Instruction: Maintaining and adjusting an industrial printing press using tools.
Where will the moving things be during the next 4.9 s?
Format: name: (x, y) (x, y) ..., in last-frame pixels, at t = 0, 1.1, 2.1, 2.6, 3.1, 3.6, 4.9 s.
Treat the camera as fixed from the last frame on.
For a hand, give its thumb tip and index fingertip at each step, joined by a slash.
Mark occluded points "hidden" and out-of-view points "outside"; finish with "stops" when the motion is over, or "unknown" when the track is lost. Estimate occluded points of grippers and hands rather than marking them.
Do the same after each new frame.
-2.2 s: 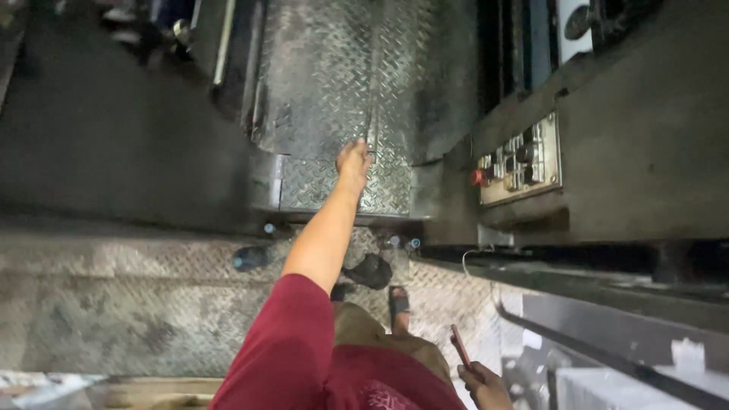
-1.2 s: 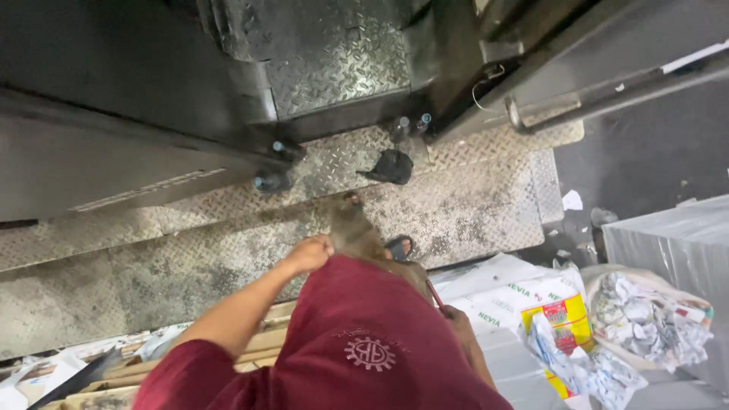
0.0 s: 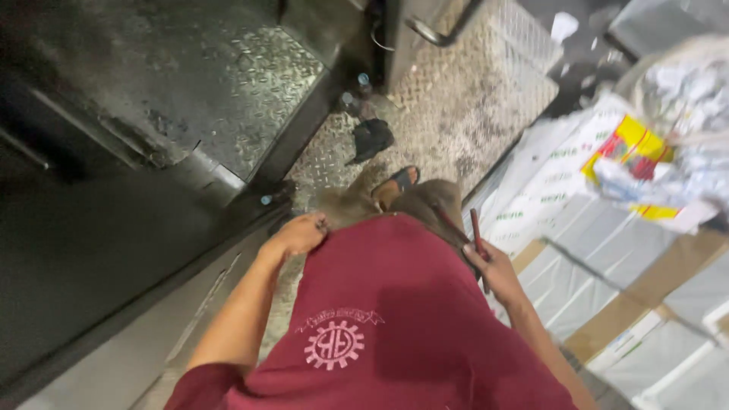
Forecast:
red-handled wrench and rod: (476, 233) (385, 273) (391, 209) (392, 208) (394, 204) (408, 200) (449, 125)
black cloth: (370, 138) (345, 115) (251, 79) (180, 138) (247, 55) hidden hidden
left hand: (324, 228)/(329, 225) (352, 105)/(339, 83) (247, 75)/(246, 51) (197, 150)/(178, 133) (246, 47)/(217, 54) (232, 71)/(236, 81) (287, 82)/(281, 119)
right hand: (467, 247)/(466, 252) (355, 334)/(357, 322) (353, 252)/(352, 255) (355, 254)/(357, 245) (366, 243)/(365, 242) (396, 211)/(388, 214) (429, 136)/(421, 148)

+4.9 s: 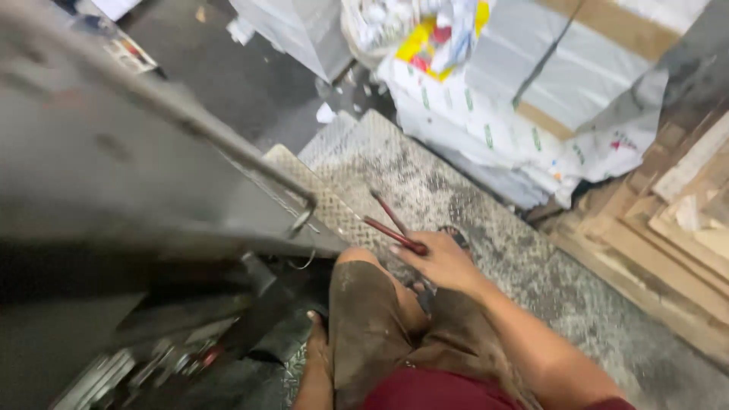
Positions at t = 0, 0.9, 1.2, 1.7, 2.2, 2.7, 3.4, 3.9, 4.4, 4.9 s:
red-handled wrench and rod: (393, 228) (341, 367) (339, 390) (338, 393) (331, 399) (316, 395) (323, 390) stops
left hand: (311, 309)/(336, 325) (317, 339)/(326, 324) (325, 337)/(335, 325) (337, 326)/(345, 318) (312, 395)/(302, 387) (314, 392)/(300, 381) (312, 393)/(298, 385) stops
right hand: (393, 251)/(402, 257) (374, 394)/(391, 388) outside outside/(377, 409) outside/(358, 404) outside/(332, 388) (334, 405)/(344, 389) (342, 405)/(341, 389) stops

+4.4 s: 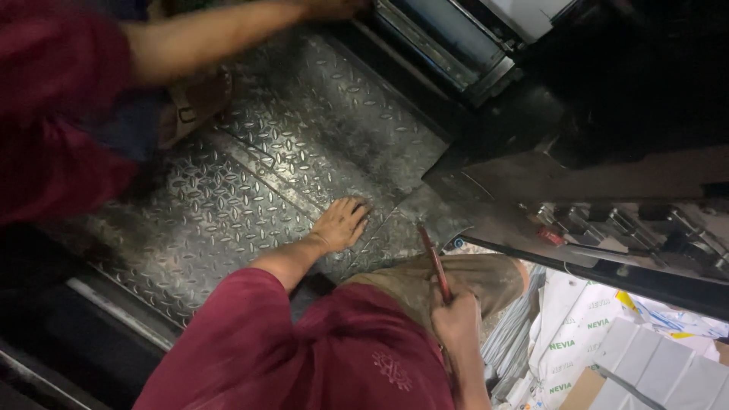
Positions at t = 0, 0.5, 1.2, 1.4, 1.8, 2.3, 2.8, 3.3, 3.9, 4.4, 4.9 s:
red-handled wrench and rod: (433, 262) (435, 262) (435, 261) (436, 260) (434, 261) (432, 261) (405, 234) (410, 220) (410, 229) (413, 233) (412, 241)
right hand: (436, 287)/(437, 281) (437, 287)/(438, 276) (436, 284)/(436, 277) (437, 280)/(439, 273) (433, 282)/(434, 280) (429, 287)/(429, 275) (420, 263)/(431, 236) (420, 258)/(415, 243) (420, 259)/(417, 252) (420, 260)/(417, 255) (413, 257)/(416, 255)

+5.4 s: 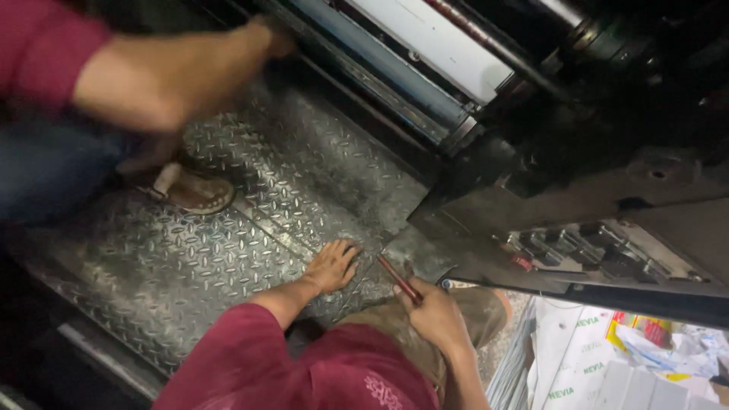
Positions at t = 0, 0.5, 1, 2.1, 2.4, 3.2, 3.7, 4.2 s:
red-handled wrench and rod: (399, 279) (398, 286) (445, 297) (471, 334) (459, 328) (447, 321) stops
hinged metal guard plate: (342, 154) (342, 154) (342, 154) (342, 154) (342, 154) (290, 183) (289, 183) (296, 196)
left hand: (353, 270)/(358, 250) (352, 273)/(358, 253) (391, 282)/(395, 264) (462, 350)/(474, 333) (455, 303)/(459, 277) (404, 282)/(427, 229) (405, 272)/(413, 220) (409, 274)/(414, 221)
right hand: (400, 295)/(404, 294) (398, 300)/(401, 299) (446, 305)/(443, 326) (457, 331)/(451, 345) (456, 330)/(446, 341) (444, 333)/(441, 349) (444, 335)/(438, 345) (444, 335)/(443, 353)

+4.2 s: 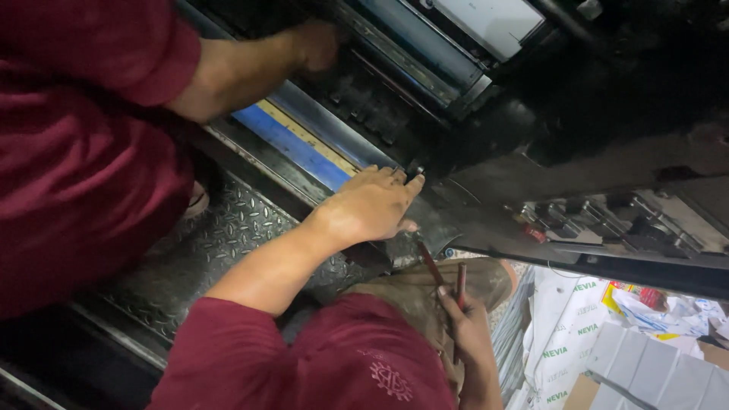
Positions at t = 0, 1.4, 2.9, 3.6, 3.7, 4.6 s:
red-handled wrench and rod: (445, 279) (468, 201) (468, 195) (467, 196) (466, 195) (482, 195)
hinged metal guard plate: (290, 154) (306, 146) (304, 141) (287, 130) (288, 128) (309, 138)
left hand: (412, 231)/(417, 177) (412, 218)/(402, 181) (415, 224)/(412, 181) (416, 222)/(414, 178) (418, 220)/(415, 175) (422, 204)/(416, 176)
right hand: (444, 292)/(443, 310) (452, 240)/(460, 251) (431, 237)/(446, 241) (433, 236)/(446, 246) (433, 236)/(447, 246) (439, 220)/(452, 232)

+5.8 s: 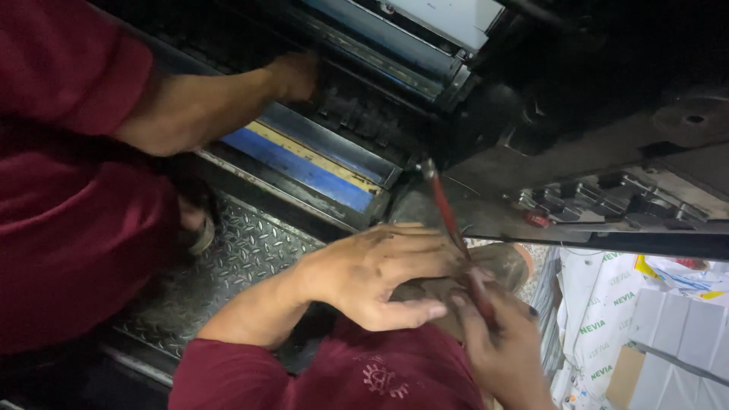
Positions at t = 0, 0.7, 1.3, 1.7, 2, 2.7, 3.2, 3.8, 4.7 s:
red-handled wrench and rod: (453, 233) hidden hidden hidden hidden (442, 195) (456, 185) (451, 181) (452, 174)
hinged metal guard plate: (290, 169) (290, 169) (290, 169) (290, 169) (290, 169) (290, 169) (282, 157) (278, 155) (239, 146)
left hand: (431, 309)/(455, 273) (505, 323)/(522, 274) (490, 328)/(503, 274) (491, 326)/(507, 275) (489, 323)/(503, 269) (395, 275)/(404, 252) (387, 132)/(366, 134) (380, 150)/(357, 173) (356, 231)/(346, 221)
right hand: (462, 299)/(464, 286) (450, 273)/(450, 255) (467, 273)/(455, 250) (503, 322)/(512, 273) (453, 277)/(455, 257) (446, 240)/(446, 229) (456, 248)/(463, 252) (449, 238)/(456, 247) (443, 217)/(453, 196)

